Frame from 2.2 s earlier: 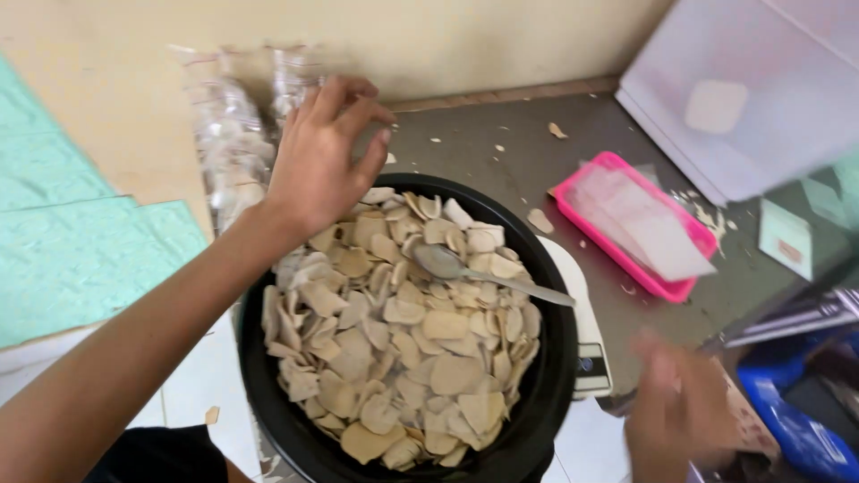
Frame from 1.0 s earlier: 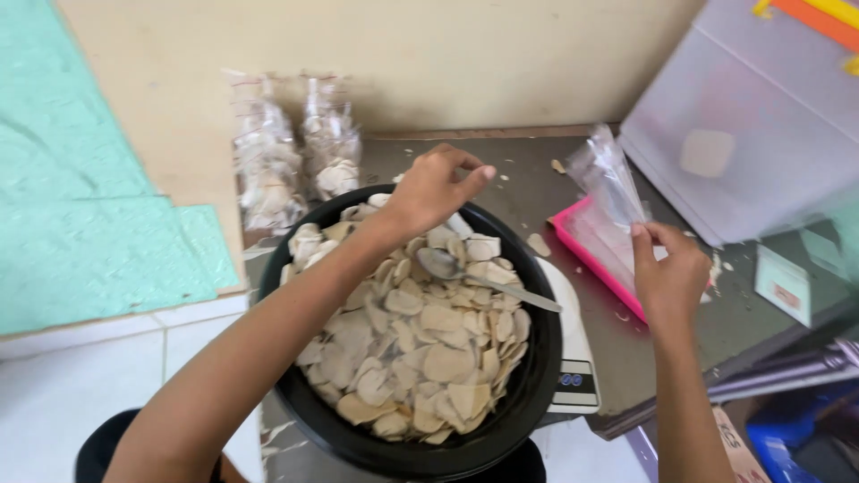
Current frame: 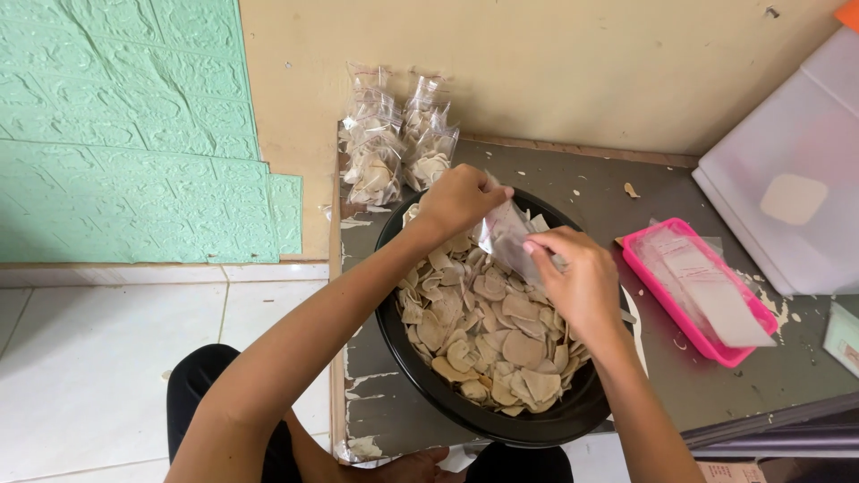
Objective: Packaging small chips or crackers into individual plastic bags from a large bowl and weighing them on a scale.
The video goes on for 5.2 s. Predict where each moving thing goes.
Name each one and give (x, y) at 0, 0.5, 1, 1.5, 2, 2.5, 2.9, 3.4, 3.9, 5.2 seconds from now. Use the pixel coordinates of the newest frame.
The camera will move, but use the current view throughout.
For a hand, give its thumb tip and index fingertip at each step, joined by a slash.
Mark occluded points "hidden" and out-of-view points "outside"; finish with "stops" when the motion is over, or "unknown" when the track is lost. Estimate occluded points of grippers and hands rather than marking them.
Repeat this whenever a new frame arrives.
clear plastic bag: (511, 236) (536, 237) (578, 165) (583, 130) (578, 164) (552, 148) (545, 136) (564, 129) (587, 137) (558, 162)
clear plastic bag: (517, 244) (514, 257) (519, 263) stops
left hand: (508, 196)/(491, 209) (516, 188)/(511, 178) (551, 169)/(545, 171) (601, 186)/(594, 158) (585, 177)/(572, 167) (530, 156)/(528, 156) (537, 153)/(535, 159) (570, 159)/(565, 158) (563, 127)/(500, 94) (575, 106)/(591, 109)
right hand: (528, 250)/(525, 249) (567, 239)/(561, 235) (595, 162)/(590, 169) (608, 156)/(604, 149) (586, 154)/(590, 174) (583, 159)/(608, 138) (575, 182)/(563, 161) (583, 182)/(582, 151) (608, 163)/(620, 119) (590, 159)/(572, 117)

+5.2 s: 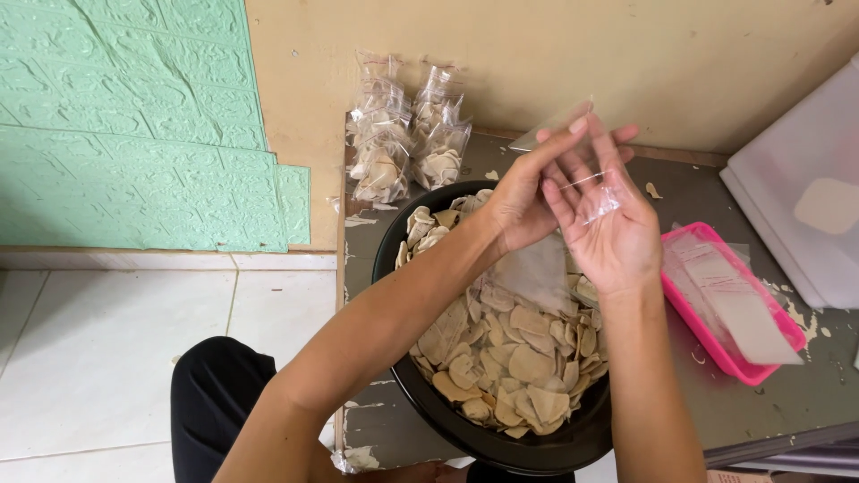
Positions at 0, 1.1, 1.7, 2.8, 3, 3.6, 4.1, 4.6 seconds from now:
metal spoon: hidden (602, 307) (536, 284) (469, 219) (471, 220) (473, 213) (493, 222) (532, 232)
clear plastic bag: (574, 168) (511, 150) (469, 136) (345, 192) (340, 197) (372, 207) (384, 207) (413, 202)
left hand: (596, 108)/(615, 109) (493, 96)/(503, 93) (430, 78)/(448, 74) (279, 145)/(312, 128) (275, 145)/(309, 129) (319, 163)/(348, 148) (340, 167)/(366, 154) (362, 161)/(380, 155)
right hand: (610, 166)/(592, 117) (630, 324)/(621, 309) (576, 294)/(582, 305) (428, 246)/(472, 225) (452, 233)/(489, 227) (439, 269)/(473, 229) (452, 261)/(496, 242) (499, 248)/(530, 252)

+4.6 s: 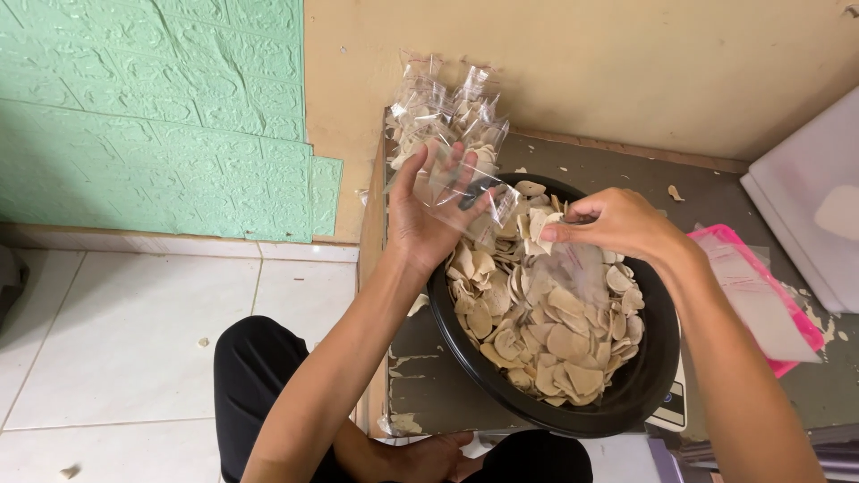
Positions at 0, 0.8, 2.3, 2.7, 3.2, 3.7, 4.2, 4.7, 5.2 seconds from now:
metal spoon: (577, 219) (559, 194) (538, 240) (544, 238) (536, 236) (542, 248) (605, 221) (550, 220) (609, 209)
clear plastic bag: (467, 188) (501, 198) (429, 205) (428, 206) (430, 207) (428, 197) (456, 194) (471, 211) (477, 208)
left hand: (426, 148)/(437, 145) (469, 156)/(503, 162) (386, 171)/(400, 171) (378, 176)/(392, 182) (383, 172)/(396, 177) (378, 161)/(393, 161) (417, 158)/(440, 159) (432, 168)/(435, 174) (420, 170)/(458, 162)
right hand: (543, 234)/(569, 240) (544, 170)/(597, 222) (464, 233)/(535, 275) (462, 238)/(532, 269) (453, 249)/(515, 267) (480, 245)/(538, 271) (546, 224)/(621, 249) (493, 225)/(521, 254) (598, 201)/(606, 241)

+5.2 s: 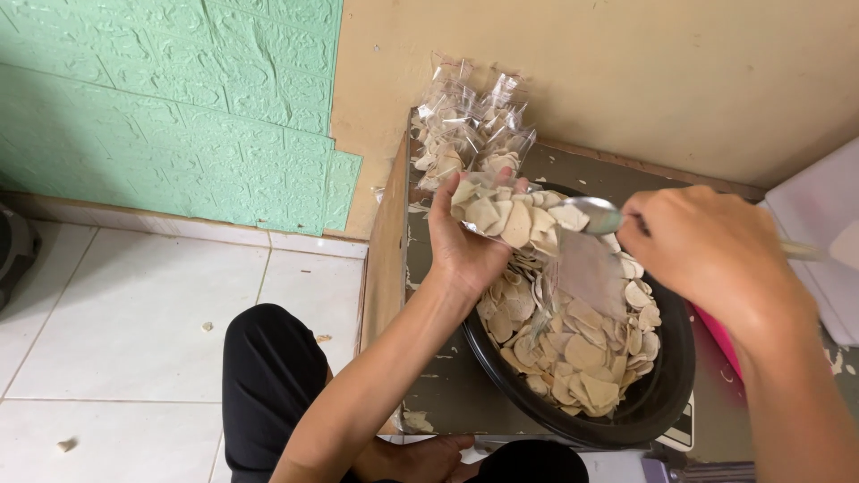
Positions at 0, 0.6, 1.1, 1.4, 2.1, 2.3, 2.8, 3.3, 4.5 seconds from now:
metal spoon: (644, 225) (649, 259) (608, 292) stops
clear plastic bag: (510, 215) (484, 197) (522, 191) (561, 190) (534, 191) (540, 201) (709, 227) (748, 341) (702, 339)
left hand: (459, 173)/(494, 168) (436, 164)/(472, 150) (481, 176)/(474, 156) (485, 171)/(532, 161) (511, 191)/(513, 154) (528, 201)/(530, 161) (534, 207)/(520, 159) (539, 220)/(535, 179) (520, 225)/(527, 204)
right hand: (639, 217)/(641, 257) (654, 273)/(641, 285) (588, 221)/(548, 226) (615, 205)/(594, 200) (627, 178)/(654, 136) (598, 187)/(574, 192) (767, 220)/(754, 221) (785, 329)/(782, 331) (779, 359)/(762, 363)

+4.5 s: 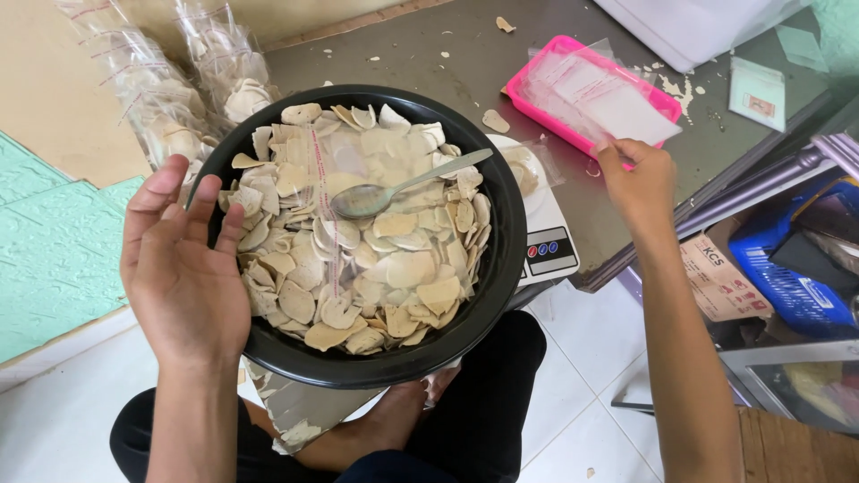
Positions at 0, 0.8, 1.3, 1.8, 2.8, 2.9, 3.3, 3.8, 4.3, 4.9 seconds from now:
metal spoon: (407, 185) (400, 189) (355, 204) (402, 149) (332, 234) (335, 234) (335, 214) (509, 154) (619, 168) (603, 167)
left hand: (181, 212)/(170, 179) (104, 229)/(110, 197) (115, 241)/(113, 205) (109, 237)/(107, 202) (113, 245)/(123, 201) (118, 244)/(129, 201) (104, 252)/(110, 210) (100, 247)/(103, 217) (106, 241)/(104, 223) (110, 241)/(105, 222)
right hand: (603, 146)/(594, 158) (399, 183)/(393, 179) (302, 205)/(284, 215) (407, 157)/(404, 157) (300, 263)/(298, 258) (303, 261)/(298, 254) (310, 245)/(298, 237) (512, 161)/(507, 166) (627, 176)/(616, 176) (612, 168)/(605, 177)

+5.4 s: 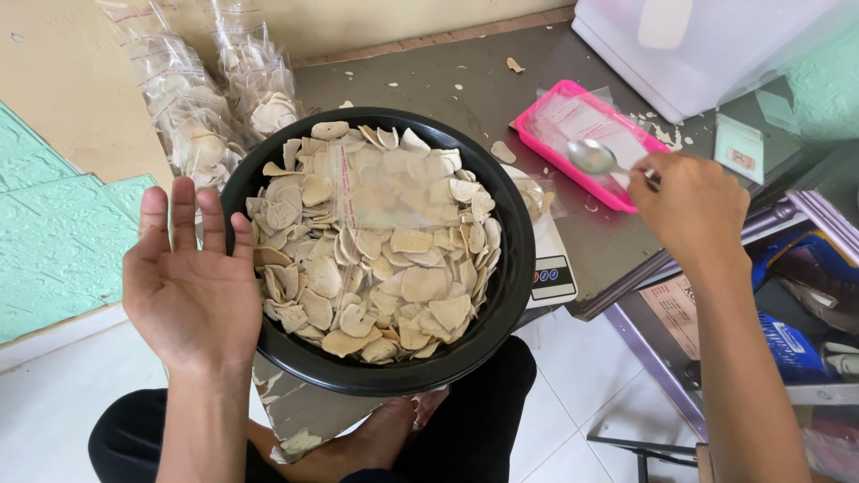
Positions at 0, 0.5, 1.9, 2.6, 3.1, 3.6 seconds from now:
metal spoon: (639, 172) (460, 270) stops
clear plastic bag: (537, 199) (537, 199) (564, 161) (316, 212) (257, 213) (423, 213)
left hand: (155, 231)/(156, 204) (154, 235)/(156, 204) (175, 220)/(177, 188) (274, 228)/(279, 180) (265, 242)/(242, 211) (265, 303)/(296, 201)
right hand: (643, 178)/(639, 181) (492, 236)/(472, 230) (609, 133)/(598, 142) (386, 112)/(379, 82) (330, 194)/(322, 185) (552, 127)/(524, 134)

